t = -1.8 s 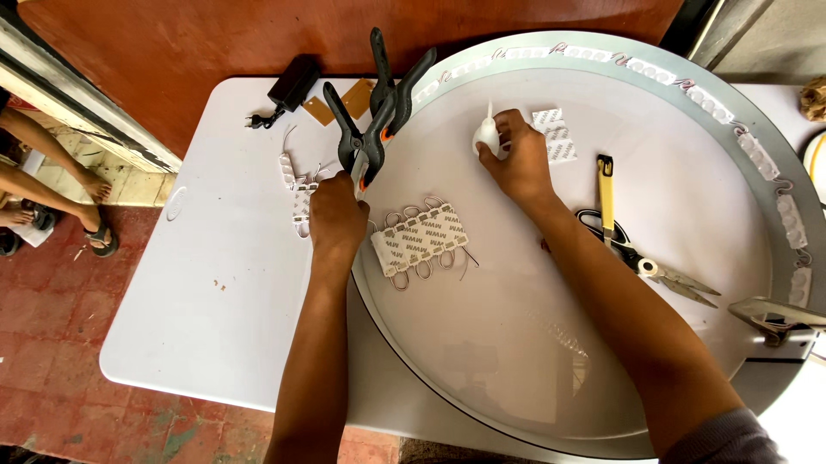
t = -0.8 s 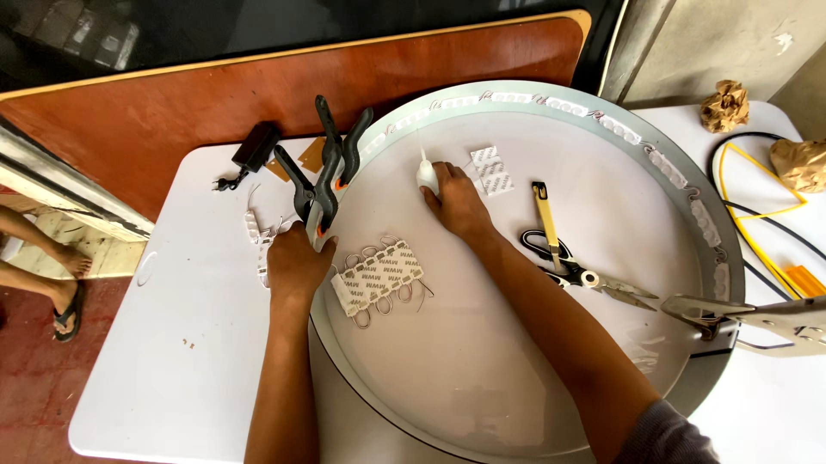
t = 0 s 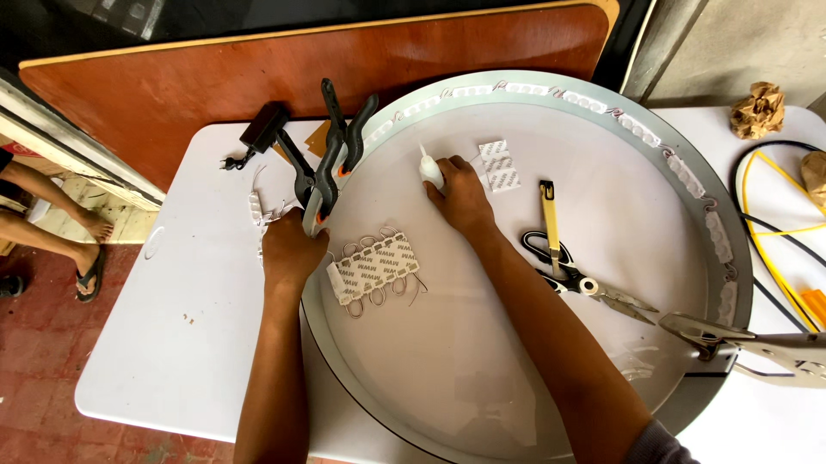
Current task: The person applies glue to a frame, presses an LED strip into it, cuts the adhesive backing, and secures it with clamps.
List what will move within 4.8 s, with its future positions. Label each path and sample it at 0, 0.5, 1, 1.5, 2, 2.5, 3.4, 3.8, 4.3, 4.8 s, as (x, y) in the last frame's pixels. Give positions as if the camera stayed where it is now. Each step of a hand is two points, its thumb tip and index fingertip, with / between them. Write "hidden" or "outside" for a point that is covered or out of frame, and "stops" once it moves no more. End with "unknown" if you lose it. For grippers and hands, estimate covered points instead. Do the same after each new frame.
small white glue bottle: (431, 170) (444, 170) (452, 171) (452, 171) (452, 172) (445, 174) (444, 172) (438, 172) (450, 174) (450, 174)
left hand: (323, 232)/(305, 225) (328, 229)/(307, 229) (337, 228)/(310, 230) (339, 224)/(312, 228) (338, 222)/(311, 225) (339, 226)/(312, 230) (338, 226)/(314, 227) (325, 236)/(309, 231) (329, 259)/(300, 215) (331, 264)/(341, 244)
right hand: (431, 183)/(435, 170) (434, 186)/(439, 171) (432, 187)/(438, 174) (431, 188)/(437, 173) (431, 188)/(436, 173) (432, 190)/(437, 176) (428, 192)/(432, 175) (429, 196)/(433, 177) (368, 238)/(365, 229) (387, 284)/(366, 254)

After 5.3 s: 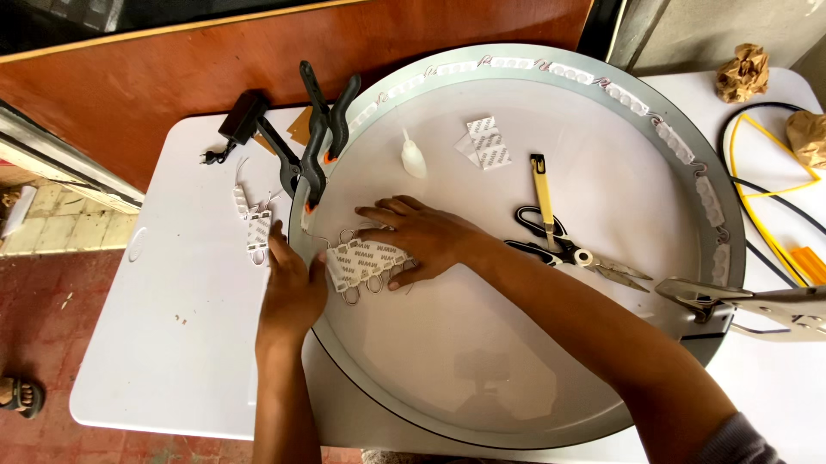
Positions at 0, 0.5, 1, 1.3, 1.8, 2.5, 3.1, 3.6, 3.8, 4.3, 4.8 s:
large round lightbox frame: (519, 247) (526, 251) (527, 259) (529, 258) (536, 252) stops
white LED module strip with adhesive backing: (366, 260) (375, 238) (378, 217) (380, 211) (379, 210) (382, 206) (375, 203) (369, 204) (370, 204) (376, 202) (383, 201)
left hand: (318, 254)/(280, 223) (302, 257)/(295, 208) (310, 212)/(310, 168) (318, 209)/(314, 166) (335, 224)/(332, 214) (343, 230)/(343, 215) (351, 237)/(343, 215) (352, 236)/(330, 216) (350, 233)/(329, 213) (360, 233)/(346, 190) (363, 237)/(351, 189)
right hand: (389, 290)/(357, 237) (400, 261)/(390, 204) (394, 245)/(402, 189) (396, 239)/(406, 185) (388, 232)/(397, 185) (353, 205)/(355, 203) (363, 204)/(360, 184) (368, 204)/(366, 198) (378, 199)/(374, 195) (376, 210)/(358, 197) (368, 232)/(360, 202)

